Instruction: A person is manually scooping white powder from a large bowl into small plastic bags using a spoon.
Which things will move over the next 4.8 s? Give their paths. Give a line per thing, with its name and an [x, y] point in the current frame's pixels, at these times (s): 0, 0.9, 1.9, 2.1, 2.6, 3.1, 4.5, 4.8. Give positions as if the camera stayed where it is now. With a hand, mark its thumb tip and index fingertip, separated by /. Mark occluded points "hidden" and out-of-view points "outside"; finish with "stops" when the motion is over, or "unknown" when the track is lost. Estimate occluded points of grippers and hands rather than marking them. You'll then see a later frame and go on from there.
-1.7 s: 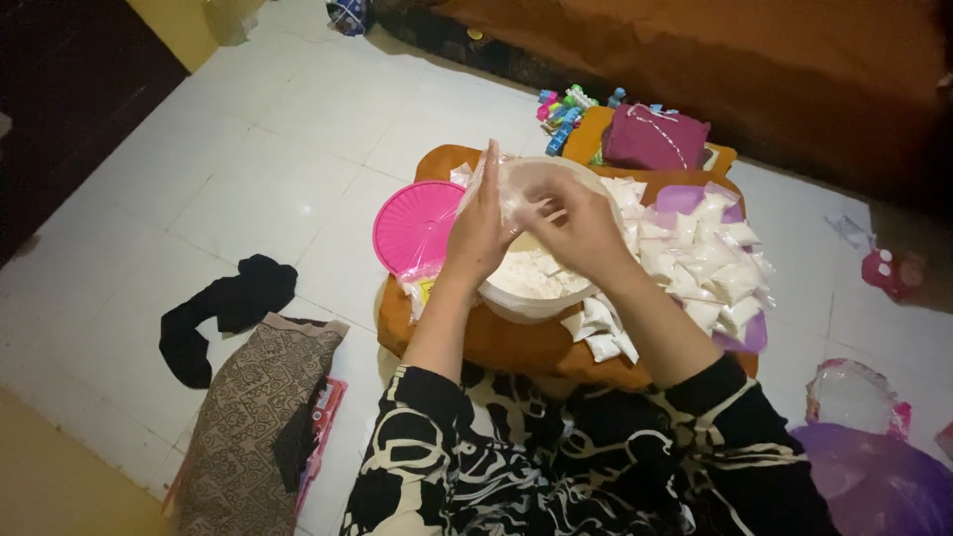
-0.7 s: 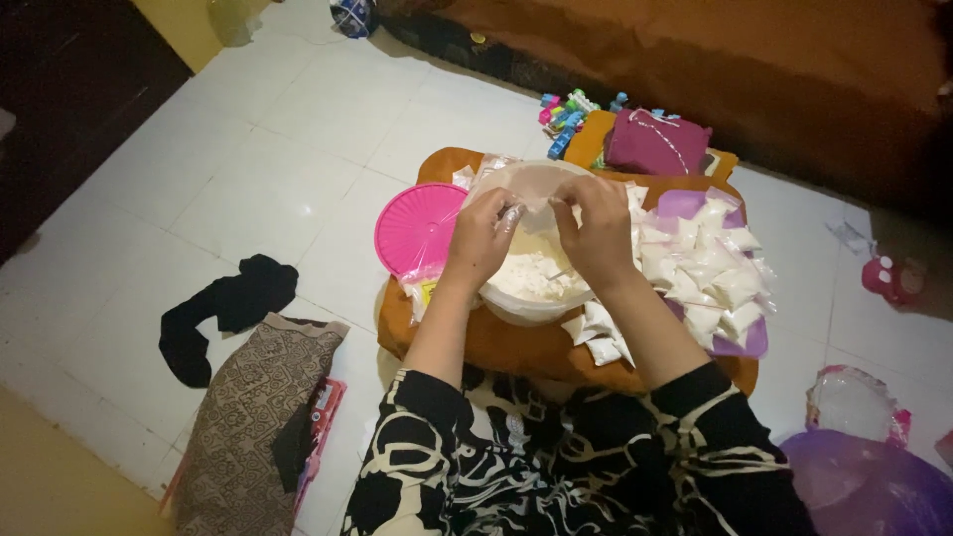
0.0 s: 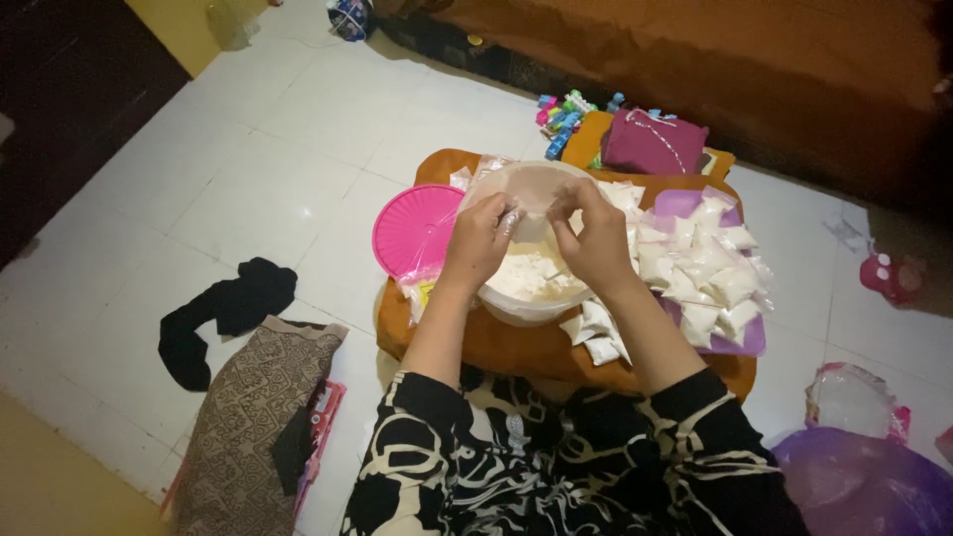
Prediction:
small clear plastic bag: [532, 217] [532, 230] [538, 213] [551, 206] [373, 435] stops
left hand: [520, 214]/[516, 217] [530, 233]/[524, 228] [524, 202]/[524, 202] [539, 216]/[532, 209] [668, 330]/[680, 309] [657, 333]/[667, 304] [402, 287]/[401, 289] [403, 293]/[402, 296]
right hand: [552, 214]/[556, 198] [545, 228]/[542, 202] [558, 210]/[556, 208] [574, 196]/[571, 198] [717, 240]/[719, 243] [717, 251]/[696, 236] [441, 283]/[434, 280] [425, 292]/[415, 278]

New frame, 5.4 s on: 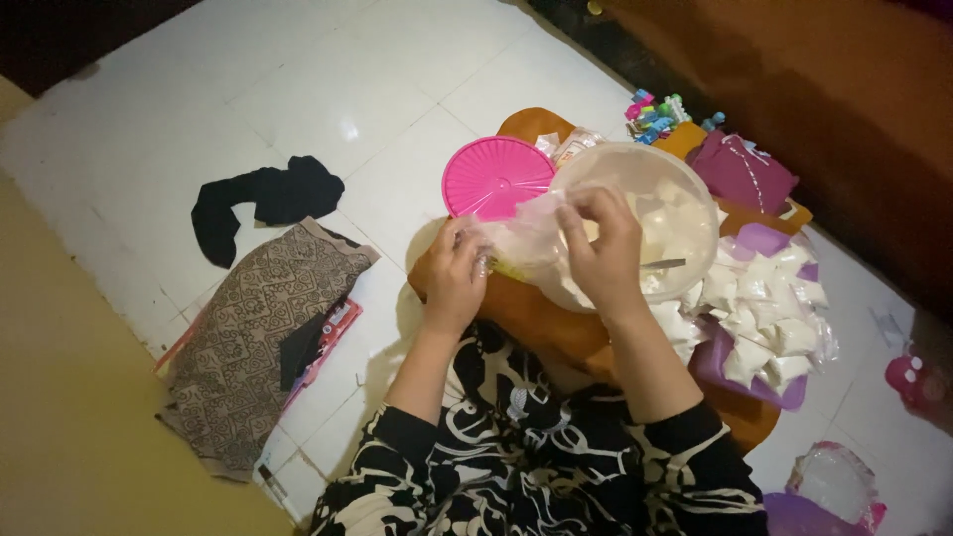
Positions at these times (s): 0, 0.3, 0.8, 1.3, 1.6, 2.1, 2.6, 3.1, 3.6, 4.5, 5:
small clear plastic bag: [533, 226] [626, 205] [628, 216] [628, 203] [628, 203] [631, 212] [630, 215] [643, 209] [645, 209] [629, 223] [627, 227]
left hand: [489, 250]/[488, 245] [480, 250]/[478, 243] [556, 234]/[551, 199] [610, 183]/[607, 149] [614, 205]/[607, 175] [634, 218]/[635, 202] [632, 212]/[623, 194] [628, 215]/[619, 202] [628, 214]/[621, 209] [636, 250]/[631, 207] [616, 255]/[628, 206]
right hand: [558, 206]/[562, 209] [654, 196]/[650, 207] [657, 202]/[658, 207] [647, 217]/[659, 190] [643, 215]/[660, 190] [622, 234]/[647, 203] [634, 229]/[647, 206] [657, 224]/[667, 215] [665, 223]/[673, 217] [653, 229]/[645, 224] [633, 232]/[635, 231]

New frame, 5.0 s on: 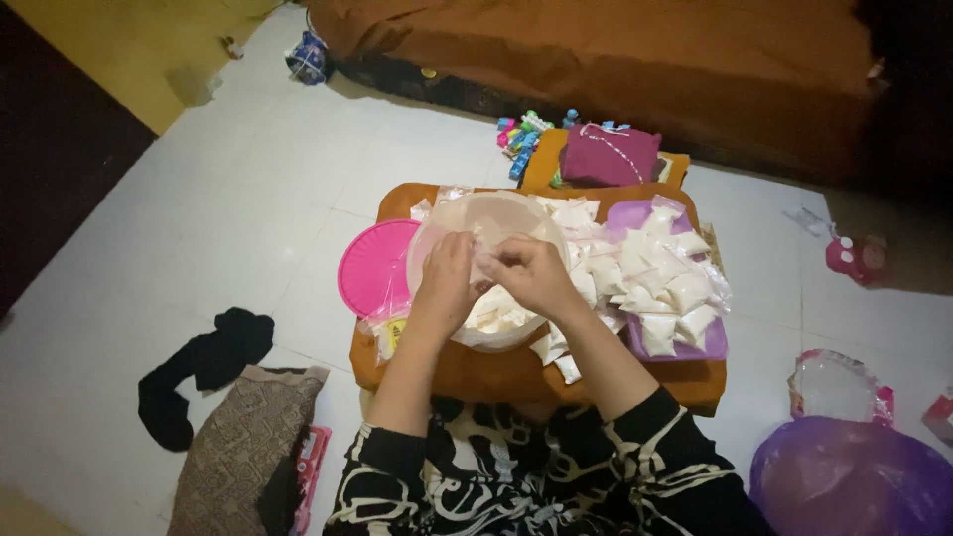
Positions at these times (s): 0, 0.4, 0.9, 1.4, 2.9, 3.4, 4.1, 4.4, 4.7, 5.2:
small clear plastic bag: [481, 264] [479, 261] [460, 258] [438, 259] [475, 265] [484, 267] [484, 272] [481, 269] [469, 262] [441, 249]
metal spoon: hidden hidden hidden hidden [559, 232] [559, 222] [532, 236] [498, 254] [480, 263] [497, 240]
left hand: [489, 288]/[476, 244] [496, 280]/[474, 243] [486, 261]/[459, 243] [472, 254]/[440, 238] [493, 273]/[466, 247] [497, 275]/[474, 260] [500, 282]/[475, 264] [496, 278]/[475, 253] [489, 267]/[469, 251] [460, 243]/[448, 232]
right hand: [482, 267]/[486, 265] [491, 266]/[486, 269] [510, 229]/[498, 239] [534, 268]/[534, 281] [619, 208]/[609, 203] [620, 192]/[609, 192] [581, 211]/[571, 205] [516, 249]/[508, 243] [501, 257]/[493, 266] [515, 222]/[510, 218]

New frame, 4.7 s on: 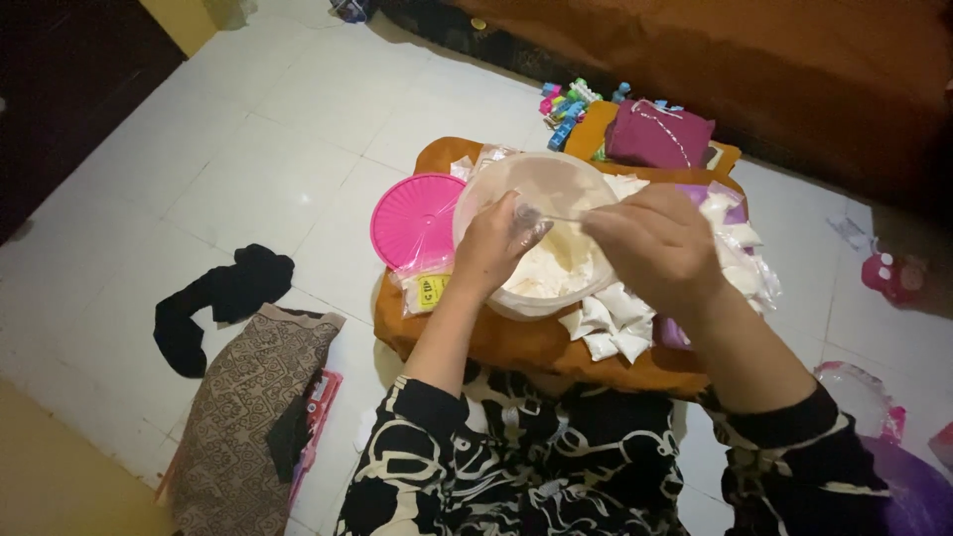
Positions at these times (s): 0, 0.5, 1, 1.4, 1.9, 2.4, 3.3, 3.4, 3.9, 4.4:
small clear plastic bag: [526, 222] [501, 203] [499, 203] [514, 210] [527, 218] [528, 220] [521, 217] stops
metal spoon: [563, 219] [551, 204] [561, 194] [570, 186] [611, 165] [614, 167] [580, 178] [600, 153] [585, 175] [576, 190]
left hand: [547, 229]/[526, 210] [525, 199]/[509, 187] [527, 201]/[507, 188] [536, 214]/[512, 200] [545, 224]/[515, 222] [548, 227]/[515, 221] [543, 215]/[514, 211] [540, 208]/[510, 198] [536, 211]/[516, 198] [544, 214]/[517, 201]
right hand: [588, 215]/[576, 224] [573, 187]/[568, 182] [538, 207]/[532, 200] [615, 165]/[610, 157] [677, 141]/[674, 138] [680, 141]/[676, 134] [635, 163]/[633, 176] [661, 139]/[660, 152] [534, 230]/[537, 234] [617, 171]/[606, 162]

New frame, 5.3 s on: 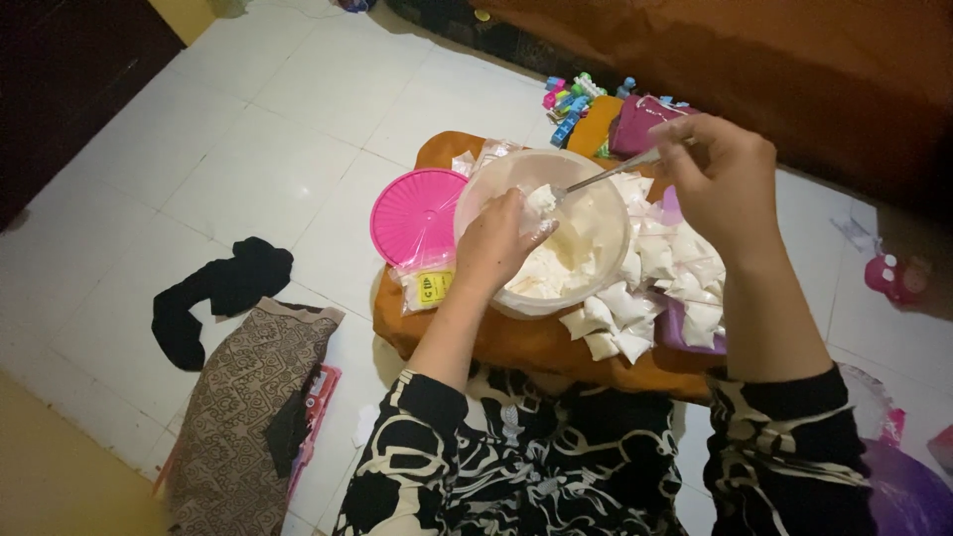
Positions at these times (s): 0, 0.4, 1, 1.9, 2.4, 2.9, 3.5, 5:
small clear plastic bag: [535, 216] [529, 219] [523, 209] [519, 205] [531, 216] [533, 218] [523, 212] [520, 205]
metal spoon: [605, 174] [555, 206] [599, 161] [557, 193] [614, 156] [608, 171] [572, 190] [614, 155]
left hand: [550, 225]/[520, 212] [544, 228]/[520, 216] [532, 220]/[513, 202] [530, 215]/[509, 196] [540, 228]/[517, 218] [544, 227]/[518, 217] [537, 214]/[518, 204] [536, 212]/[512, 201]
right hand: [664, 146]/[661, 136] [590, 199]/[577, 201] [647, 147]/[631, 147] [568, 198]/[561, 187] [688, 135]/[673, 126] [676, 148]/[668, 136] [629, 192]/[602, 194] [685, 141]/[670, 130]

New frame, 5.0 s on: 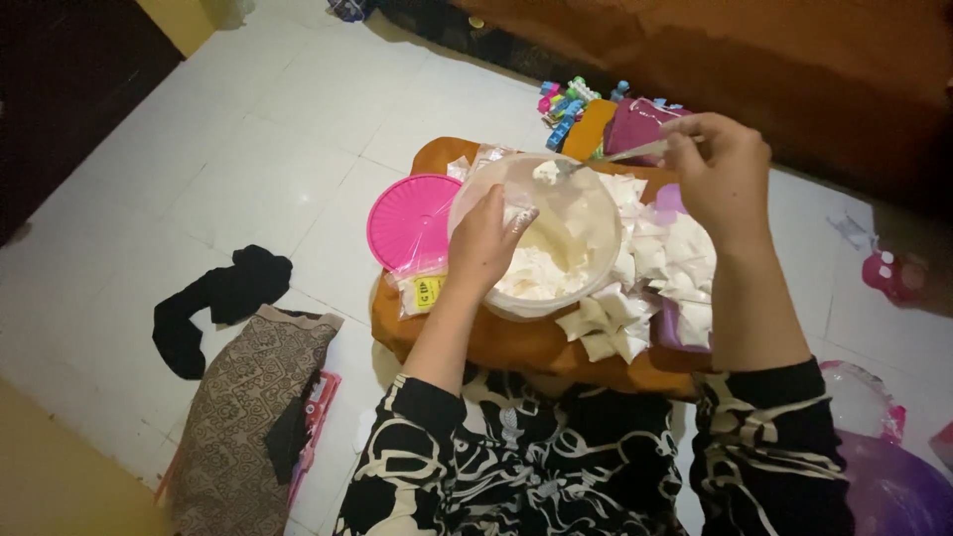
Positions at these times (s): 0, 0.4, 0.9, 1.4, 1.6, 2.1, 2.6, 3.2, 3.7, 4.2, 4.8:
metal spoon: [608, 158] [593, 172] [561, 193] [546, 209] [549, 204] [558, 190] [615, 159] [551, 207] [565, 191] [578, 178] [595, 162]
right hand: [677, 144]/[662, 132] [660, 153]/[642, 140] [616, 192]/[591, 193] [565, 196]/[558, 196] [546, 235]/[548, 222] [592, 176]/[582, 169] [692, 139]/[675, 130] [596, 201]/[575, 201] [609, 185]/[597, 165] [540, 223]/[543, 220] [658, 147]/[639, 139]

